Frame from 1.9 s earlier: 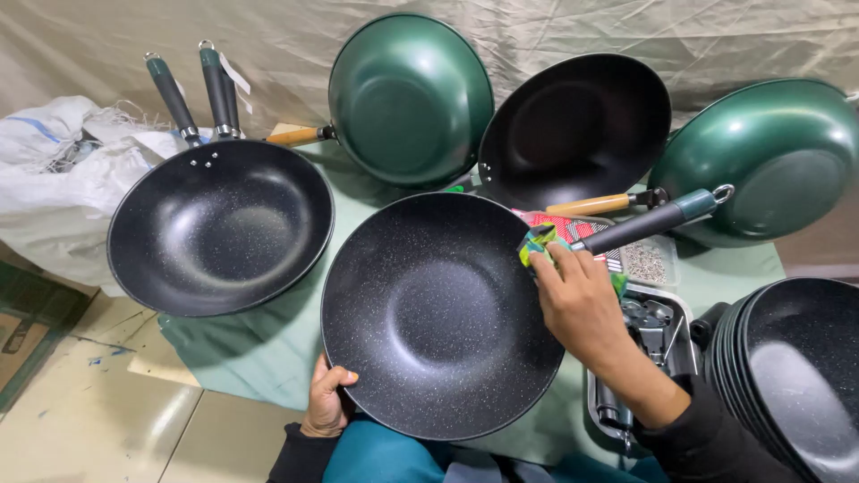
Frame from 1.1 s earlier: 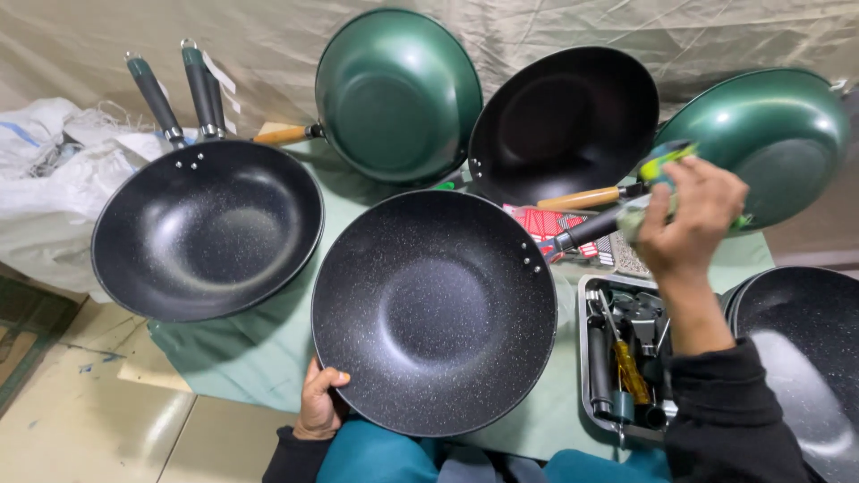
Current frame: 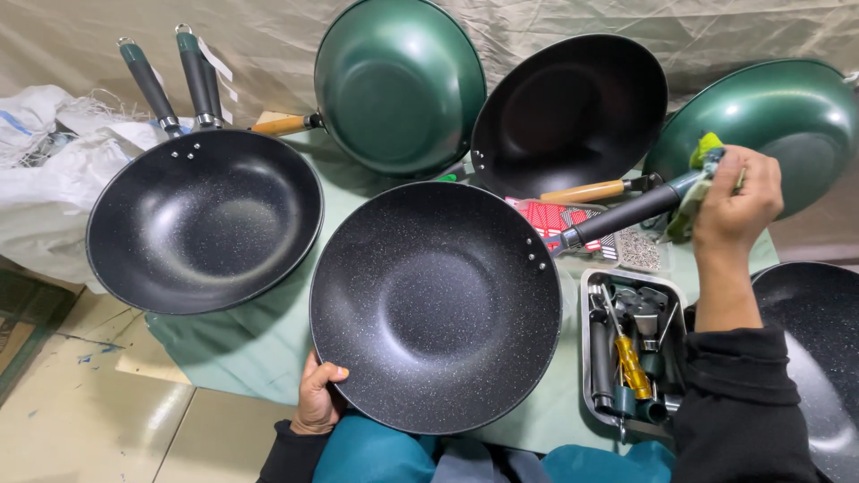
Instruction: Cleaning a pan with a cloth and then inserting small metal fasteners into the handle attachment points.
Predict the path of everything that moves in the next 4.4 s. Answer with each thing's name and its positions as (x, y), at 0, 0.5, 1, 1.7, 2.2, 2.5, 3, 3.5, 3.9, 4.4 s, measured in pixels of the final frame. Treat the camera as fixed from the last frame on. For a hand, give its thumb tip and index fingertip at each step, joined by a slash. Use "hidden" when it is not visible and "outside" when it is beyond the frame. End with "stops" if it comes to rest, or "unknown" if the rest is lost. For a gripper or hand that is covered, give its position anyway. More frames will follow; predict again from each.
green patterned cloth: (698, 181) (703, 191) (684, 212) (618, 230) (758, 198) (790, 204) (666, 252) (575, 291) (563, 291) (553, 344)
right hand: (736, 152)/(722, 158) (745, 161)/(717, 161) (704, 205)/(687, 196) (599, 237)/(596, 241) (733, 212)/(744, 210) (807, 224)/(824, 201) (670, 254)/(665, 237) (581, 290)/(567, 279) (560, 279)/(555, 279) (529, 341)/(572, 350)

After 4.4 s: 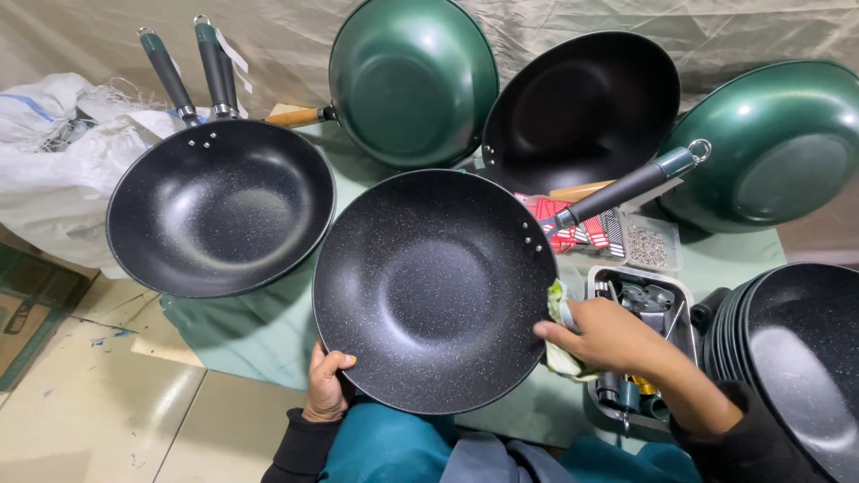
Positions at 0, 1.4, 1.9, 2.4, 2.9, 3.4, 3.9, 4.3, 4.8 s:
black speckled wok with gray-green handle: (435, 291) (478, 290) (466, 340) (459, 343) (407, 331) (281, 254) (234, 203) (236, 200) (243, 208)
green patterned cloth: (562, 333) (553, 353) stops
left hand: (349, 359)/(341, 328) (349, 341)/(353, 292) (332, 310)/(353, 287) (322, 357)/(307, 365) (258, 358)/(261, 371) (130, 321)/(135, 334) (96, 258)/(101, 271) (114, 245)/(116, 250) (130, 251)/(122, 249)
right hand: (538, 330)/(580, 341) (569, 365)/(572, 355) (588, 357)/(590, 352) (581, 344)/(585, 289) (531, 303)/(529, 257) (393, 205)/(390, 169) (330, 149)/(326, 128) (325, 153)/(325, 136) (323, 167)/(325, 149)

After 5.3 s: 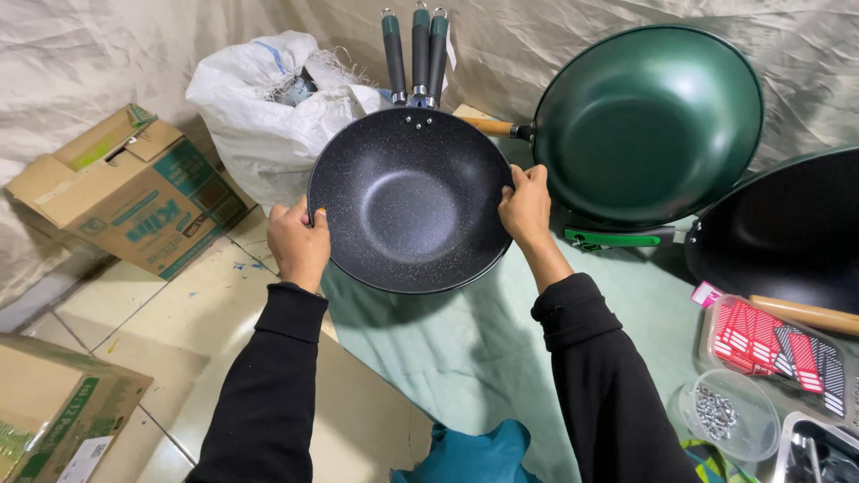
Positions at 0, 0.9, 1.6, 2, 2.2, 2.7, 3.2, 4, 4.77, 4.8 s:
left hand: (319, 215)/(306, 199) (321, 211)/(306, 193) (368, 195)/(373, 188) (567, 229)/(576, 225) (702, 276)/(712, 275) outside outside outside outside outside
right hand: (508, 188)/(512, 168) (509, 189)/(520, 167) (537, 190)/(529, 180) (637, 224)/(625, 213) (743, 274)/(728, 258) outside outside outside outside outside

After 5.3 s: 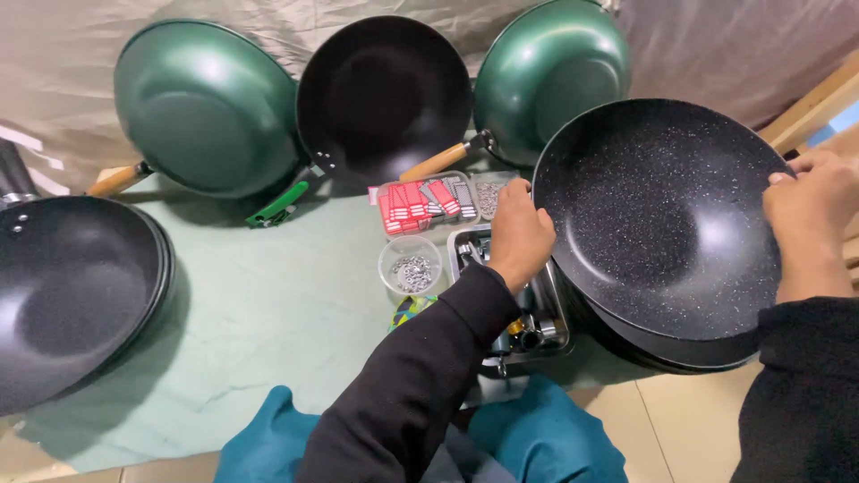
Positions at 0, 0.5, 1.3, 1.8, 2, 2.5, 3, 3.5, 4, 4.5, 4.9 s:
black speckled wok without handle: (664, 219) (531, 194) (316, 270) (307, 301) (309, 309) (305, 308) stops
left hand: (538, 213)/(531, 190) (404, 213)/(395, 196) (208, 330)/(184, 317) (210, 363)/(187, 352) (215, 368)/(191, 359) (214, 368)/(188, 360) (202, 361)/(188, 361) (209, 332)/(211, 331) (352, 242)/(354, 242) (463, 225)/(464, 227) (484, 254)/(484, 256)
right hand: (779, 177)/(786, 175) (635, 132)/(640, 128) (383, 188)/(387, 182) (361, 223)/(365, 216) (362, 230)/(365, 223) (361, 230)/(364, 222) (359, 232)/(358, 221) (341, 243)/(331, 235) (402, 209)/(395, 199) (493, 202)/(491, 193) (501, 237)/(500, 232)

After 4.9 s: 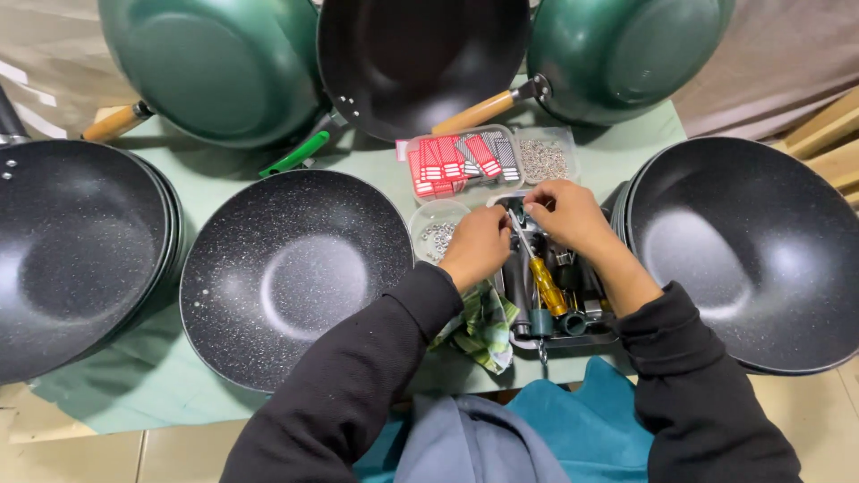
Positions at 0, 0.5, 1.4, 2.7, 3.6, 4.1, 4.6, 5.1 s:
metal handle bracket: hidden hidden hidden (490, 186) (347, 198) (261, 219) (233, 254) (203, 270)
left hand: (507, 229)/(506, 230) (511, 237)/(504, 225) (503, 230)/(499, 223) (484, 207)/(486, 201) (341, 216)/(345, 208) (281, 229)/(273, 223) (229, 255)/(221, 229) (209, 273)/(178, 244)
right hand: (528, 209)/(527, 203) (506, 227)/(506, 224) (501, 219)/(505, 218) (489, 198)/(490, 183) (337, 212)/(341, 184) (274, 216)/(284, 205) (262, 251)/(252, 232) (239, 258)/(230, 251)

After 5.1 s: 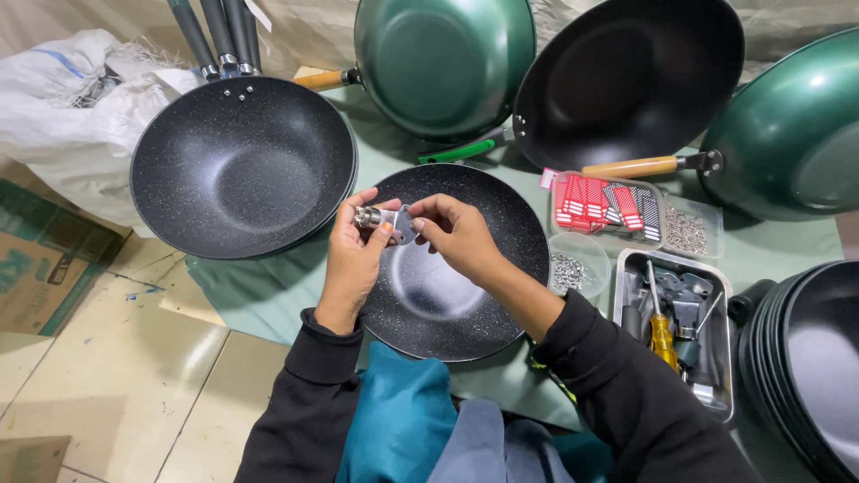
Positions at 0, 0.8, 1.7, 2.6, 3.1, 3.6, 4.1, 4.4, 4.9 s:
black speckled wok without handle: (448, 262) (448, 262) (448, 262) (448, 262) (447, 264) (450, 265) (454, 278) stops
metal handle bracket: (385, 221) (375, 231) (358, 231) (309, 256) (318, 256) (326, 252) stops
left hand: (390, 225)/(376, 193) (382, 246)/(369, 212) (371, 235)/(354, 220) (318, 259)/(298, 250) (334, 258)/(319, 258) (345, 252)/(328, 249) (360, 270)/(332, 247) stops
right hand: (416, 222)/(409, 213) (402, 235)/(393, 225) (392, 236)/(384, 233) (372, 286)/(364, 277) (379, 321)/(362, 303) (393, 328)/(368, 317) (392, 343)/(373, 332) (401, 343)/(379, 333) (512, 237)/(506, 227)

